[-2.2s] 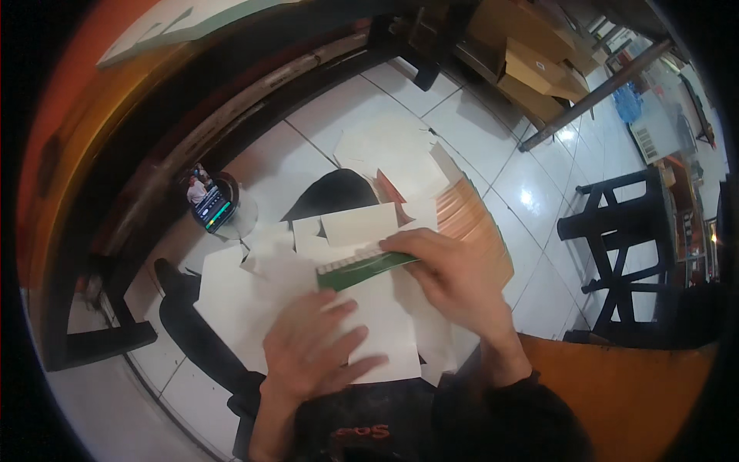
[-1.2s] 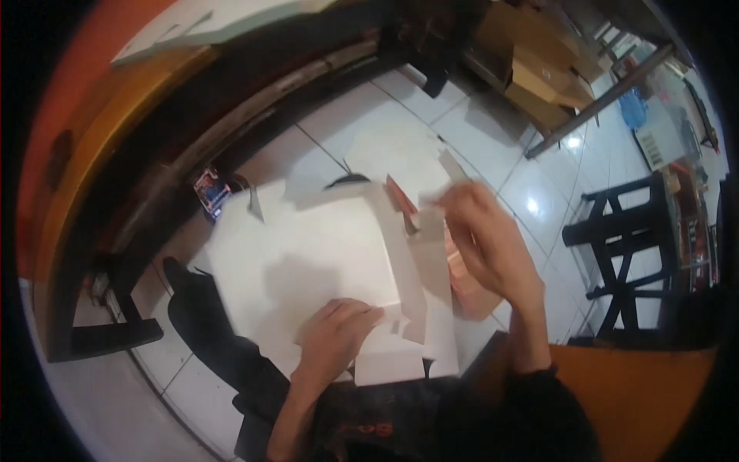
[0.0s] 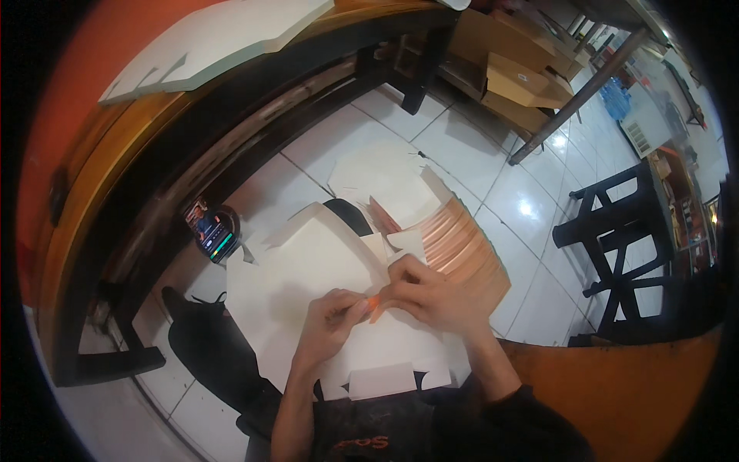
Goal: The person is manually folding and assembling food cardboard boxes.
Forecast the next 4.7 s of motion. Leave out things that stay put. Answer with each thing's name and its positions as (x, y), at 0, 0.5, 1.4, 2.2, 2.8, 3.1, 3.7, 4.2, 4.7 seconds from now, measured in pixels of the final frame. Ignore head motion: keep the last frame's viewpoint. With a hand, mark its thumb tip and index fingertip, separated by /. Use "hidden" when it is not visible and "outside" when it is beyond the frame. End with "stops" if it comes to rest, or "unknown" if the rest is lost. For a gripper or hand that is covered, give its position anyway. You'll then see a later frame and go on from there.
white cardboard food box blank with orange and green flaps: (298, 281) (307, 279) (337, 316) (414, 156) (414, 170) (409, 173) (393, 173) (398, 168) (407, 174)
left hand: (364, 302)/(369, 302) (362, 297)/(366, 293) (381, 346)/(390, 333) (336, 351)/(312, 323) (324, 351)/(307, 328) stops
right hand: (388, 304)/(385, 293) (380, 304)/(374, 297) (383, 304)/(367, 257) (425, 198)/(414, 198) (412, 205)/(414, 203) (414, 206)/(415, 206) (384, 210)/(391, 202) (391, 200)/(396, 203) (410, 188)/(413, 182)

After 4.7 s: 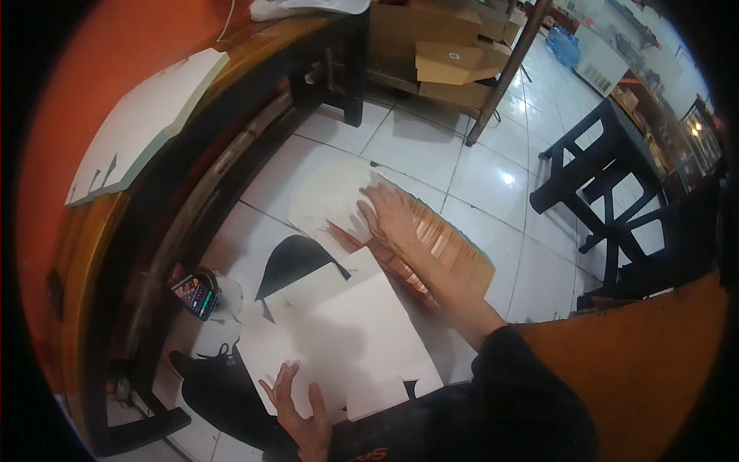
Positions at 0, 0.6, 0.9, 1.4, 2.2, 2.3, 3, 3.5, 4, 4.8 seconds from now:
white cardboard food box blank with orange and green flaps: (341, 199) (354, 205) (382, 207) (382, 214) (369, 221) (366, 221) (362, 213) stops
white cardboard food box blank with orange and green flaps: (338, 341) (338, 341) (338, 341) (338, 341) (338, 341) (338, 341) (338, 341) (315, 349) (307, 351) (300, 362)
nested stack of folded orange boxes: (436, 245) (436, 245) (436, 245) (454, 277) (442, 284) (440, 281) (439, 263) stops
left hand: (313, 384)/(292, 365) (345, 339)/(327, 311) (428, 273)/(410, 239) (424, 245)/(398, 238) (435, 260)/(410, 259) (433, 257)/(409, 258) (311, 279)/(294, 251) (318, 313)/(305, 297) (317, 342)/(315, 333) (313, 321)/(309, 320)
right hand: (360, 205)/(364, 198) (374, 231)/(389, 233) (429, 224)/(435, 218) (506, 267)/(495, 266) (503, 272)/(484, 260) (501, 264)/(483, 255) (372, 248)/(368, 217) (354, 282)/(334, 260) (376, 291)/(372, 278) (341, 317)/(321, 308)

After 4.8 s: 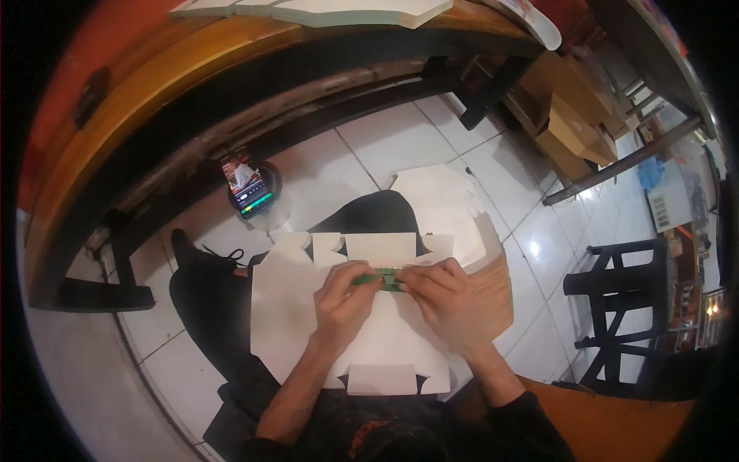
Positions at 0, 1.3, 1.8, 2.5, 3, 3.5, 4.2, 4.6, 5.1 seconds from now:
white cardboard food box blank with orange and green flaps: (346, 314) (340, 266) (343, 256) (376, 261) (451, 199) (449, 217) (448, 210) (454, 207) (454, 207)
white cardboard food box blank with orange and green flaps: (381, 245) (381, 245) (381, 245) (381, 245) (381, 245) (381, 245) (381, 245) (381, 245) (367, 313)
left hand: (374, 279)/(376, 277) (372, 314)/(375, 306) (380, 290)/(383, 291) (379, 321)/(384, 306) (345, 314)/(343, 293) (340, 316)/(338, 296) (347, 311)/(347, 290) (373, 258)/(374, 219) (370, 283)/(375, 274)
right hand: (409, 290)/(400, 273) (447, 316)/(432, 304) (427, 294)/(426, 285) (458, 270)/(464, 226) (480, 255)/(473, 247) (453, 257)/(459, 255) (464, 239)/(476, 223) (457, 253)/(470, 224) (444, 273)/(448, 257)

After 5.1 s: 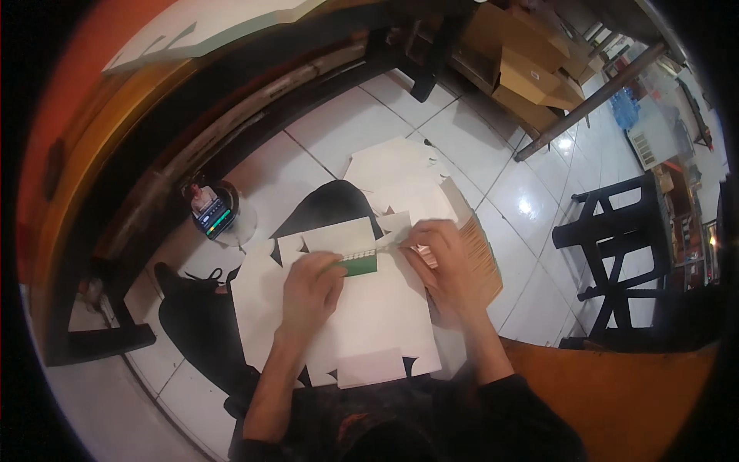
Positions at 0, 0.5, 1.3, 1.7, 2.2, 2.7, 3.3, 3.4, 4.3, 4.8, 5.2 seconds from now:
white cardboard food box blank with orange and green flaps: (341, 306) (336, 312) (329, 314) (327, 314) (336, 307) (327, 310) (316, 266) (312, 258) (306, 253) (304, 253) (303, 267)
left hand: (339, 276)/(340, 267) (333, 278)/(338, 272) (351, 316)/(338, 297) (375, 386)/(372, 349) (355, 352)/(361, 345) (367, 356)/(376, 343) (331, 329)/(341, 311) (340, 316)/(350, 299) (354, 274)/(357, 283) (353, 279)/(355, 280) (364, 300)/(365, 286)
right hand: (408, 252)/(407, 236) (402, 262)/(397, 249) (402, 284)/(404, 244) (406, 290)/(385, 243) (421, 317)/(414, 243) (430, 318)/(435, 294) (420, 294)/(419, 253) (414, 298)/(411, 261) (389, 279)/(396, 270) (388, 278)/(393, 273) (388, 269)/(388, 254)

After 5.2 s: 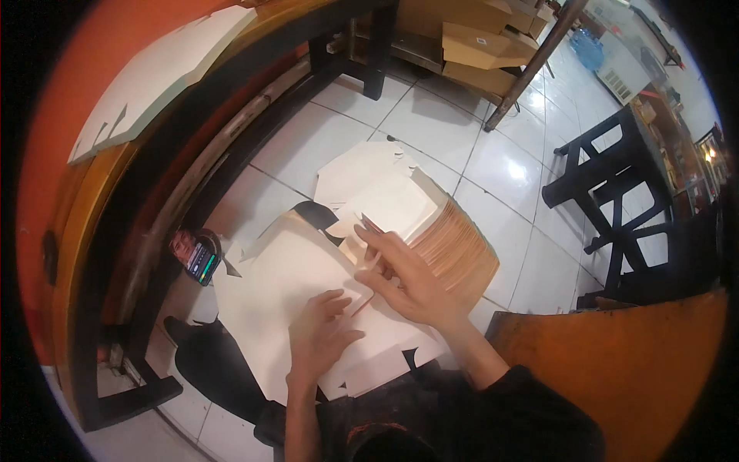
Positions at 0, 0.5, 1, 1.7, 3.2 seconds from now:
white cardboard food box blank with orange and green flaps: (283, 295) (281, 304) (360, 142) (381, 190) (389, 182)
white cardboard food box blank with orange and green flaps: (381, 344) (381, 344) (381, 344) (381, 344) (351, 324)
left hand: (351, 311)/(350, 298) (349, 327)/(356, 310) (321, 342)/(305, 324) (307, 339)/(287, 319) (308, 295)/(306, 285)
right hand: (358, 279)/(357, 264) (343, 280)/(324, 245) (422, 214)/(414, 205) (402, 225)/(403, 225) (369, 255)/(367, 244)

